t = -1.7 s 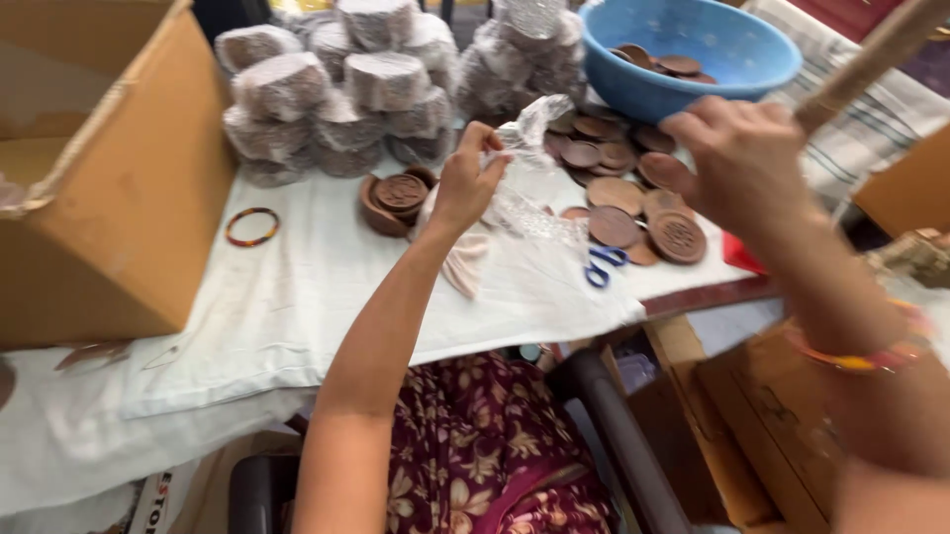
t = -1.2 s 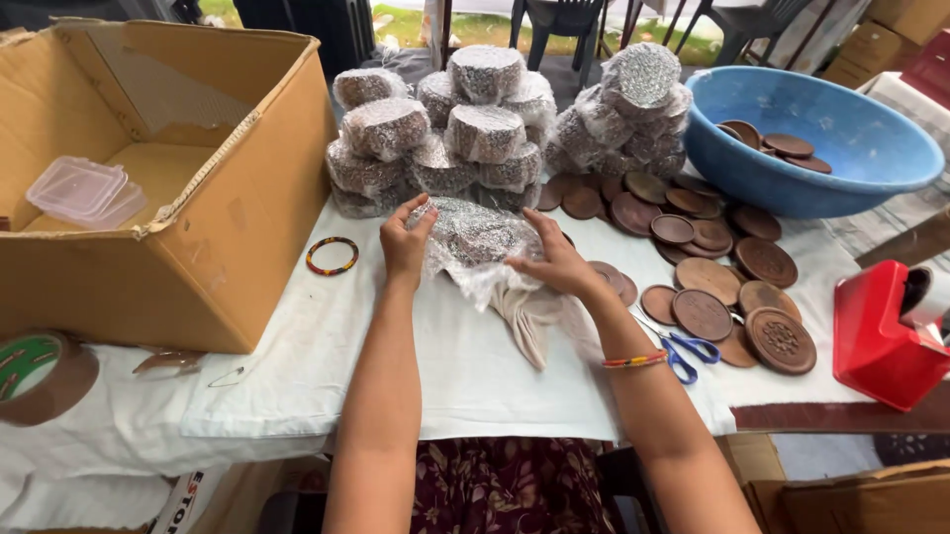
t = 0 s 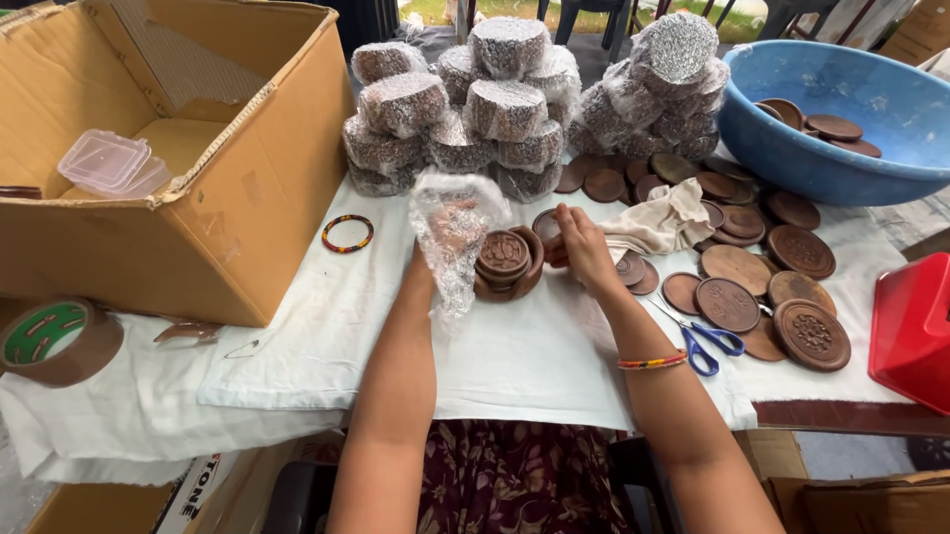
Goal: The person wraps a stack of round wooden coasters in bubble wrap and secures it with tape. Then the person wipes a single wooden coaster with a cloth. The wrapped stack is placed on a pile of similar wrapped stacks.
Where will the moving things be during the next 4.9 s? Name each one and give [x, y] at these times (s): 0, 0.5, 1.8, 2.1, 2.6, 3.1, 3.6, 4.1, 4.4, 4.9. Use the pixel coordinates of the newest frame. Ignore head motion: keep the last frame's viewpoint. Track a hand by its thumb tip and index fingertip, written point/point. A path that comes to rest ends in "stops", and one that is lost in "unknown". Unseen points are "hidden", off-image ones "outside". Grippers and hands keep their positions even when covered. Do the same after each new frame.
bubble wrap sheet: [453, 237] [477, 235] [511, 249] [499, 250] [500, 259] [512, 273] [503, 262] [502, 254] [501, 247] [513, 234]
stack of round wooden coasters in holder: [505, 263] [505, 263] [505, 263] [505, 263] [504, 256] [516, 265] [504, 260] [504, 252] [503, 244] [515, 233]
dark round wooden coaster: [554, 230] [597, 205] stops
left hand: [479, 219]/[464, 193] [479, 217]/[470, 202] [476, 212]/[458, 205] [478, 215]/[462, 204] [441, 199]/[423, 189] [512, 316]/[510, 216] [485, 311]/[475, 200] [488, 291]/[477, 210] [496, 269]/[471, 204] [513, 265]/[468, 186]
right hand: [563, 206]/[550, 218] [512, 239]/[536, 190] [591, 226]/[572, 220] [516, 244]/[523, 202] [514, 299]/[528, 210] [522, 314]/[531, 213] [522, 311]/[530, 222] [522, 292]/[531, 214] [524, 299]/[531, 205] [534, 237]/[557, 183]

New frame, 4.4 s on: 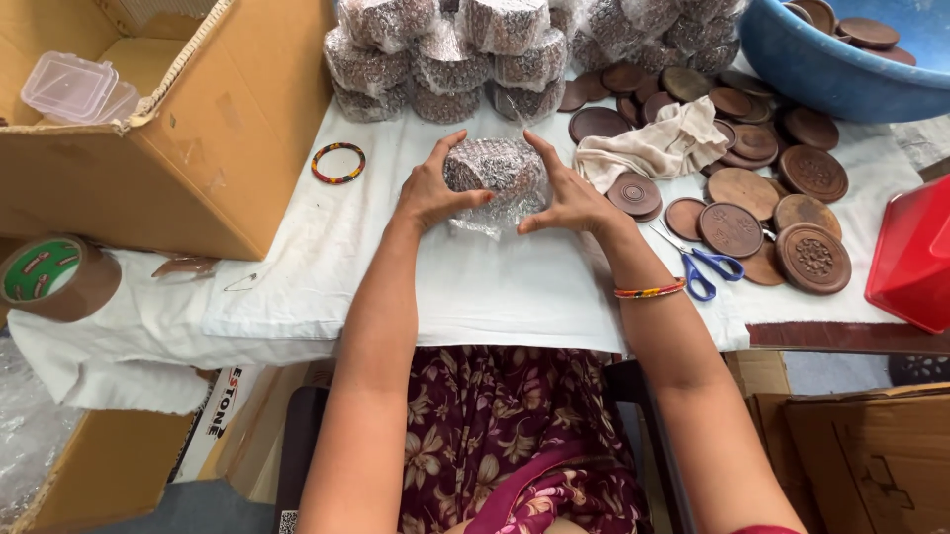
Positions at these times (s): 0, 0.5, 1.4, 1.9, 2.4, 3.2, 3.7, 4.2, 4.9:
bubble wrap sheet: [494, 178] [506, 163] [507, 212] [490, 212] [492, 169] [515, 205] [514, 211] [513, 200] [505, 206]
stack of round wooden coasters in holder: [494, 174] [506, 160] [505, 183] [501, 178] [501, 178] [510, 201] [504, 210] stops
left hand: [489, 203]/[461, 131] [507, 198]/[455, 108] [506, 191]/[461, 150] [425, 139]/[420, 128] [532, 216]/[515, 183] [497, 198]/[499, 188] [509, 192]/[501, 181] [497, 170]/[481, 169] [484, 157]/[496, 162]
right hand: [519, 236]/[528, 130] [530, 167]/[556, 102] [524, 179]/[553, 159] [511, 272]/[504, 195] [536, 187]/[524, 172] [541, 199]/[540, 174] [552, 231]/[553, 191] [573, 182]/[582, 168] [528, 198]/[532, 190]

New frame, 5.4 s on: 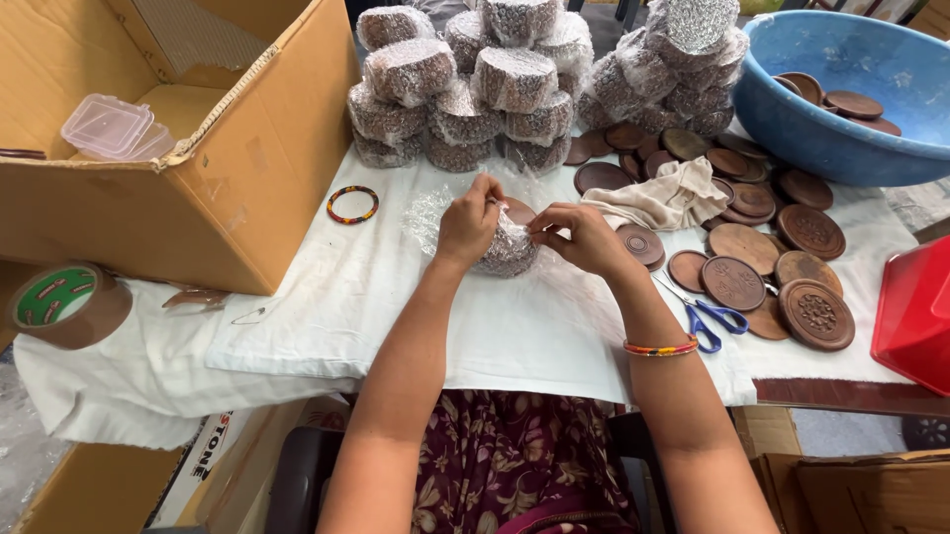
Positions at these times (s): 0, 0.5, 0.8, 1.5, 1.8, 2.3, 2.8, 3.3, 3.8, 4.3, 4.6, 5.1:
left hand: [494, 198]/[496, 193] [518, 234]/[512, 222] [518, 231]/[512, 218] [523, 262]/[516, 203] [511, 211]/[503, 188] [495, 194]/[484, 199] [498, 209]/[491, 204] [499, 204]/[502, 192] [493, 203]/[498, 189] [493, 201]/[501, 187] [494, 201]/[497, 188] [502, 202]/[496, 191]
right hand: [533, 239]/[532, 231] [530, 236]/[538, 220] [532, 255]/[521, 243] [548, 200]/[552, 198] [561, 195]/[554, 193] [559, 188]/[540, 202] [547, 218]/[569, 194] [516, 183]/[524, 176] [529, 162]/[525, 163] [517, 174]/[521, 178] [551, 150]/[550, 160] [521, 162]/[545, 127]

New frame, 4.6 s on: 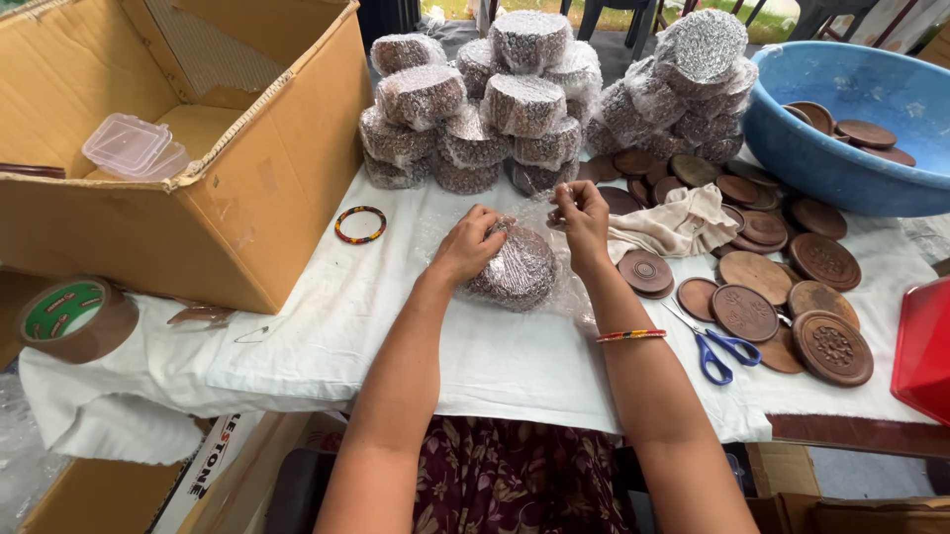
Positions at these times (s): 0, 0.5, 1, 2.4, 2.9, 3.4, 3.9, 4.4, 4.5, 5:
bubble wrap sheet: [515, 264] [518, 268] [522, 269] [503, 259] [497, 246] [488, 233] [498, 251] [501, 258] [500, 257] [487, 254]
stack of round wooden coasters in holder: [514, 267] [516, 270] [517, 273] [493, 271] [487, 261] [488, 250] [492, 254] [495, 256] [494, 257] [484, 254]
left hand: [503, 234]/[506, 221] [511, 235]/[505, 224] [520, 242]/[505, 228] [489, 248]/[478, 223] [483, 229]/[480, 218] [480, 218]/[483, 231] [498, 233]/[486, 243] [489, 254]/[480, 223] [486, 255]/[480, 225] [420, 215]/[400, 210]
right hand: [560, 185]/[559, 194] [530, 198]/[554, 164] [545, 200]/[545, 194] [496, 326]/[509, 287] [515, 265]/[508, 254] [481, 267]/[480, 260] [503, 252]/[537, 242] [496, 236]/[515, 206] [492, 244]/[502, 214] [493, 254]/[498, 231]

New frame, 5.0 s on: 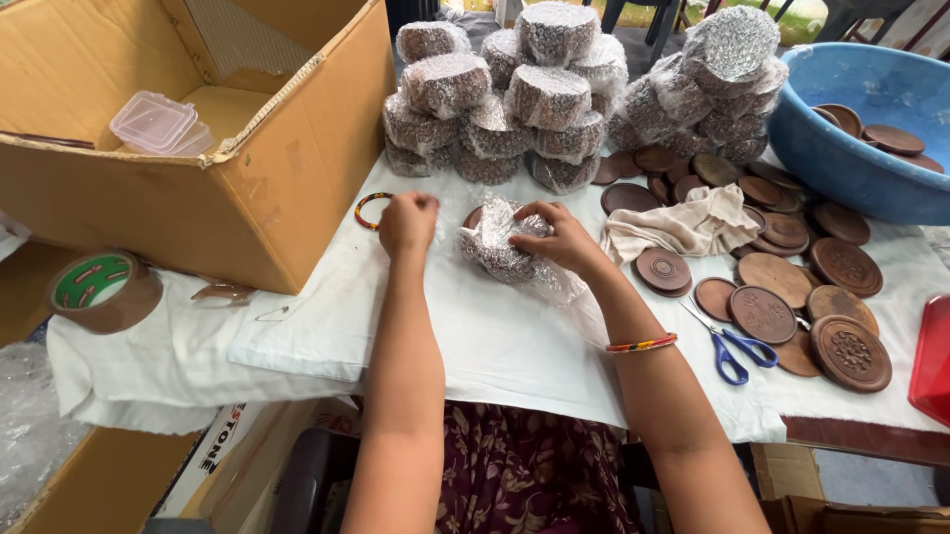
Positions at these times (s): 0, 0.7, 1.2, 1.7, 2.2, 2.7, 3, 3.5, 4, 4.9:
bubble wrap sheet: [505, 242] [509, 249] [519, 260] [519, 245] [526, 248] [530, 253] [533, 254] [532, 253] [539, 257] [521, 267]
stack of round wooden coasters in holder: [502, 242] [505, 250] [514, 251] [518, 245] [525, 248] [525, 251] [526, 251] [528, 249] [530, 252] [517, 258]
left hand: [439, 200]/[419, 195] [499, 215]/[449, 213] [506, 227]/[518, 212] [524, 245]/[518, 239] [530, 246]/[520, 238] [532, 244]/[523, 238] [531, 245]/[523, 239] [532, 244]/[525, 239] [534, 245]/[530, 241] [523, 251]/[521, 244]
right hand: [511, 242]/[517, 220] [508, 251]/[537, 228] [519, 244]/[556, 227] [496, 334]/[504, 304] [517, 319]/[526, 306] [545, 353]/[553, 347] [591, 329]/[608, 325] [616, 310]/[612, 305] [621, 304]/[595, 267] [511, 319]/[528, 239]

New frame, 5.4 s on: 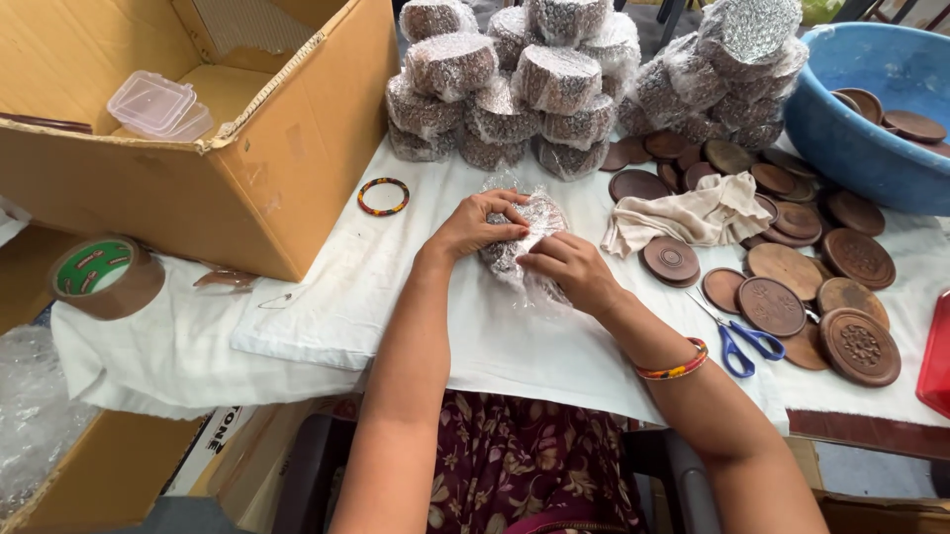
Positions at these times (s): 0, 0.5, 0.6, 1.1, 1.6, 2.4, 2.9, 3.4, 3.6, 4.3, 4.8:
left hand: [523, 236]/[524, 229] [532, 242]/[539, 231] [530, 237]/[538, 231] [519, 238]/[527, 214] [524, 219]/[521, 222] [519, 213]/[515, 194] [518, 193]/[473, 196] [507, 189]/[503, 178] [519, 194]/[504, 164] [518, 194]/[519, 143] [540, 209]/[490, 179]
right hand: [533, 271]/[523, 259] [539, 237]/[537, 220] [532, 236]/[533, 228] [526, 205]/[536, 208] [538, 197]/[543, 206] [519, 211]/[536, 205] [522, 205]/[562, 160] [527, 216]/[551, 171] [526, 216]/[553, 173] [529, 209]/[537, 187] [528, 209]/[541, 175]

